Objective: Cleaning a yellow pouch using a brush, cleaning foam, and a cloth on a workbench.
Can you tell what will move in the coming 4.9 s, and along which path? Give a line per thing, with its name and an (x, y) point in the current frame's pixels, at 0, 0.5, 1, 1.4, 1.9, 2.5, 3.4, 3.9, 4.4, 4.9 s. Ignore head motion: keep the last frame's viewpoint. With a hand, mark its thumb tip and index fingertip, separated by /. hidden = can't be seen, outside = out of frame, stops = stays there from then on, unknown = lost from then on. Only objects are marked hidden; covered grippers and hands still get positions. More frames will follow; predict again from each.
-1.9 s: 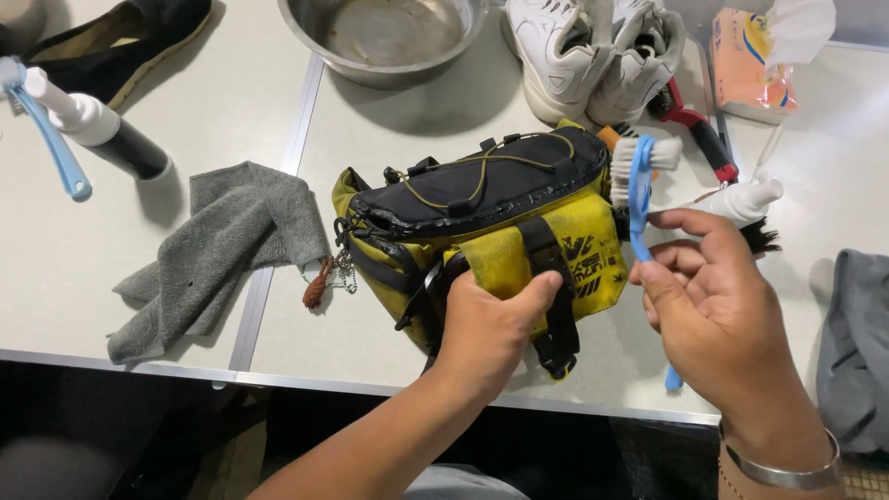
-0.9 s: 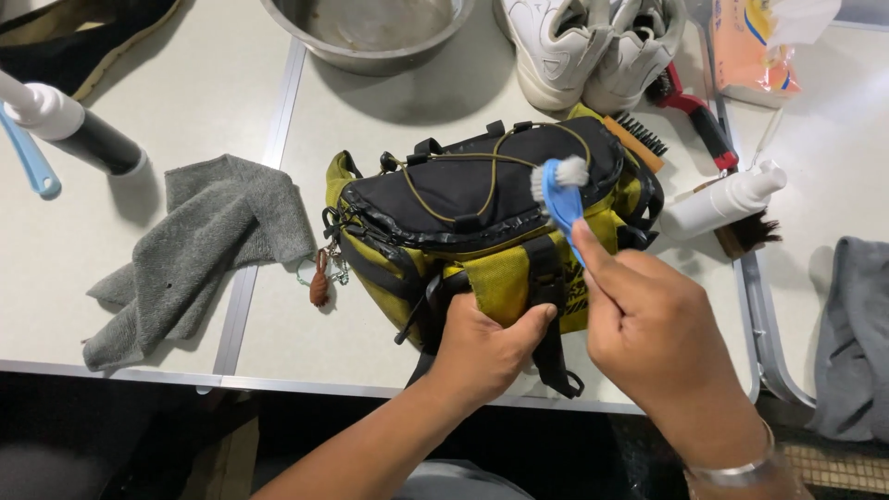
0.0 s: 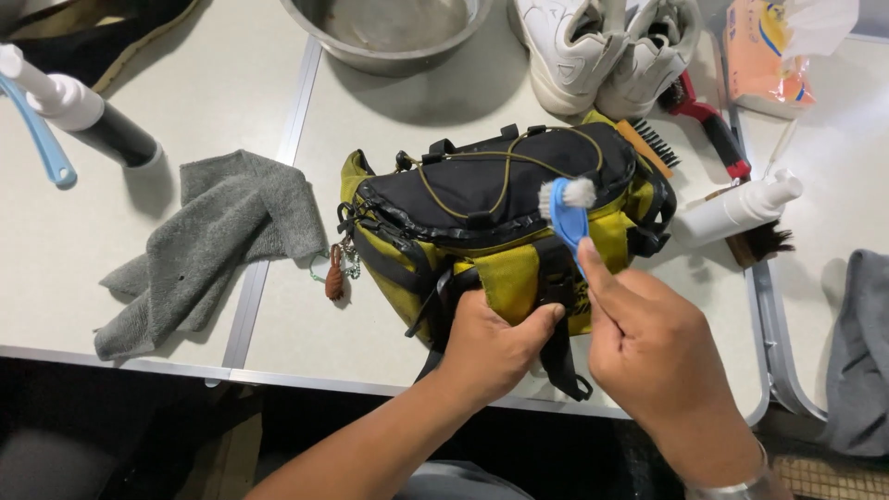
blue double-sided brush with white bristles: (578, 239) (596, 259) (598, 323) (573, 220) (596, 295) (599, 317) (590, 256) (601, 322) (593, 288) (540, 251)
left hand: (559, 303)/(522, 328) (561, 305)/(524, 338) (554, 301)/(528, 322) (559, 308)/(533, 324) (556, 308)/(535, 324) (560, 308)/(548, 315) (559, 306)/(536, 318) (562, 305)/(551, 305) (560, 307)/(527, 324) (556, 309)/(554, 303)
right hand: (603, 292)/(581, 242) (630, 315)/(598, 261) (630, 385)/(604, 329) (605, 278)/(575, 223) (630, 351)/(601, 299) (626, 370)/(604, 317) (616, 308)/(593, 257) (628, 378)/(608, 328) (616, 345)/(597, 293) (583, 314)/(543, 252)

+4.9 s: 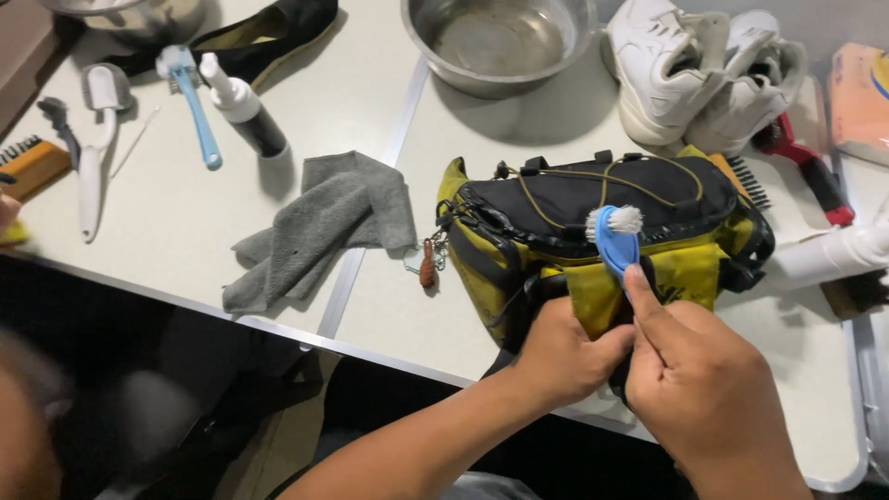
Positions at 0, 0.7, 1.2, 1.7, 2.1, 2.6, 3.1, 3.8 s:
blue double-sided brush with white bristles: (625, 267) (620, 312) (615, 321) (625, 301) (598, 321) (640, 328) (615, 299) (623, 356)
left hand: (635, 325)/(633, 319) (637, 327)/(612, 347) (633, 330)/(612, 352) (634, 325)/(612, 346) (624, 336)/(634, 333) (631, 329)/(621, 348) (631, 323)/(597, 349) (640, 340)/(615, 356)
right hand: (662, 334)/(630, 266) (653, 372)/(626, 311) (678, 405)/(619, 324) (687, 387)/(631, 308) (674, 402)/(607, 330) (728, 414)/(647, 331) (674, 378)/(622, 305) (705, 437)/(630, 361)

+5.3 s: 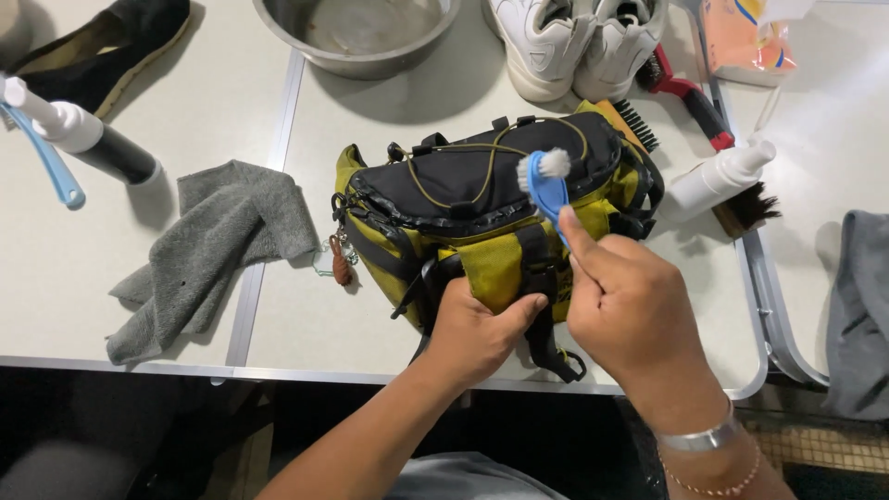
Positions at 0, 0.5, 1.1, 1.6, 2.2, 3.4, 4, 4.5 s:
blue double-sided brush with white bristles: (557, 210) (602, 287) (557, 219) (626, 193) (647, 205) (638, 207) (705, 189) (633, 299)
left hand: (544, 294)/(541, 284) (545, 292)/(535, 296) (543, 296)/(516, 323) (542, 296)/(543, 286) (545, 297)/(547, 287) (545, 296)/(546, 277) (546, 295)/(542, 272) (545, 295)/(539, 270)
right hand: (589, 255)/(558, 210) (624, 336)/(611, 289) (604, 215)/(605, 245) (672, 202)/(668, 216) (705, 216)/(673, 217) (683, 223)/(670, 226) (744, 213)/(727, 209) (668, 322)/(656, 333)

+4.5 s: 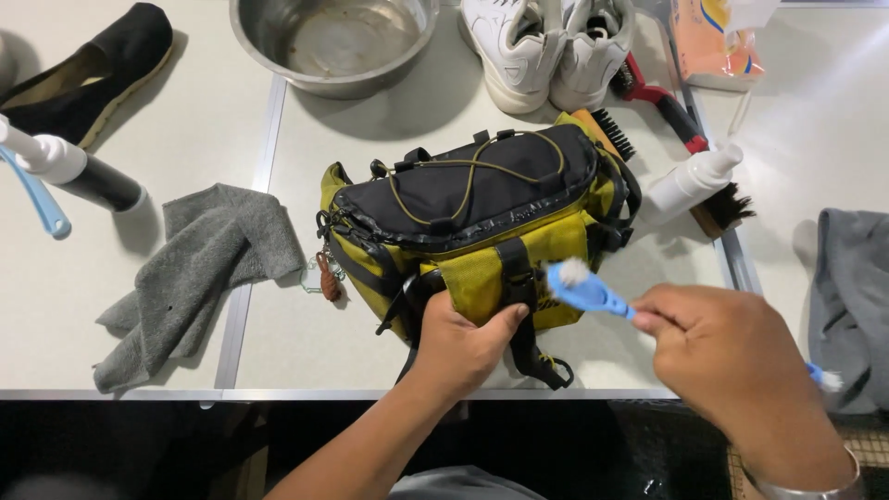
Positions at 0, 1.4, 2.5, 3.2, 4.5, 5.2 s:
blue double-sided brush with white bristles: (614, 303) (575, 317) (556, 266) (493, 289) (465, 282) (509, 244)
left hand: (527, 304)/(520, 279) (522, 302)/(493, 320) (527, 301)/(519, 288) (516, 305)/(491, 332) (519, 312)/(522, 320) (525, 307)/(502, 327)
right hand: (649, 324)/(638, 336) (593, 366)/(589, 320) (596, 337)/(566, 260) (562, 356)/(508, 275) (550, 349)/(475, 273) (621, 281)/(514, 239)

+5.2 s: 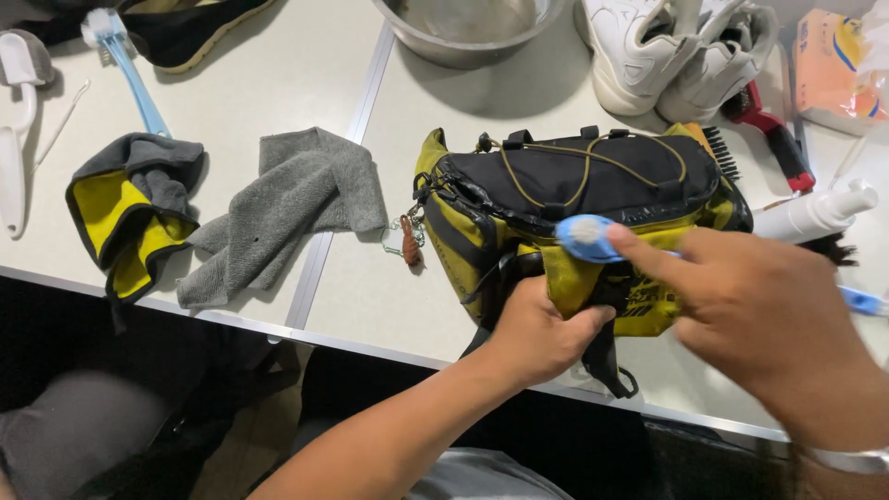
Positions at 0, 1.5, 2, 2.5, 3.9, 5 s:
yellow and black pouch: (576, 231) (580, 219) (584, 218) (595, 224) (588, 233) (579, 220)
blue double-sided brush with white bristles: (606, 244) (682, 289) (674, 251) (652, 301) (633, 276) (640, 265)
left hand: (610, 310)/(583, 325) (614, 301)/(608, 278) (614, 303)/(603, 271) (617, 298)/(593, 300) (615, 303)/(590, 292) (601, 294)/(580, 291)
right hand: (720, 304)/(616, 240) (722, 331)/(693, 276) (720, 317)/(695, 247) (707, 345)/(660, 305) (668, 332)/(643, 278) (674, 319)/(648, 272)

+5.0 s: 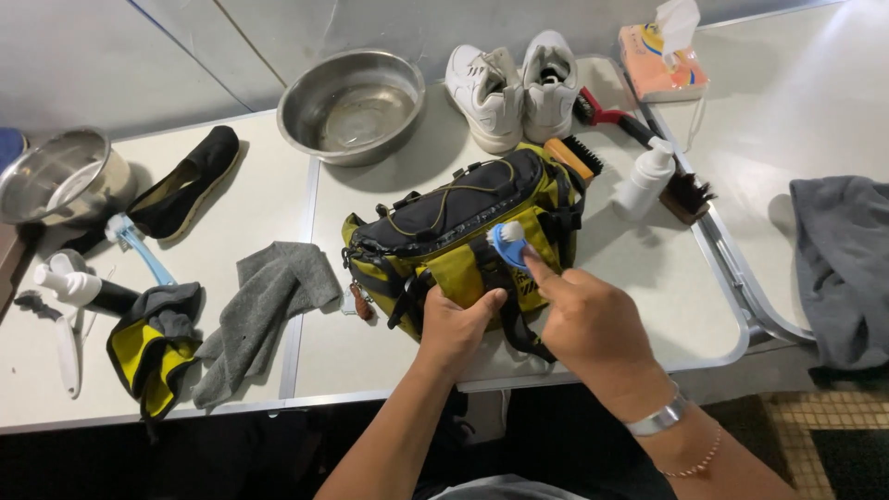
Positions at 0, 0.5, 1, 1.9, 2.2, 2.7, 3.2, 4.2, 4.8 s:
yellow and black pouch: (463, 239) (464, 245) (445, 238) (453, 234) (444, 233) (447, 230) stops
blue double-sided brush with white bristles: (518, 256) (479, 303) (502, 334) (469, 267) (480, 312) (462, 282) (552, 232) (571, 265) (571, 263)
left hand: (503, 289)/(486, 292) (486, 330)/(485, 316) (433, 278)/(470, 264) (423, 269)/(491, 258) (393, 271)/(460, 307) (395, 274)/(465, 290) (436, 265)/(492, 243) (465, 276)/(501, 242) (464, 283)/(499, 241)
right hand: (560, 287)/(527, 259) (550, 340)/(488, 293) (564, 379)/(509, 327) (519, 318)/(476, 257) (539, 364)/(486, 305) (511, 333)/(470, 273) (580, 268)/(557, 222) (605, 308)/(581, 256) (601, 304)/(579, 257)

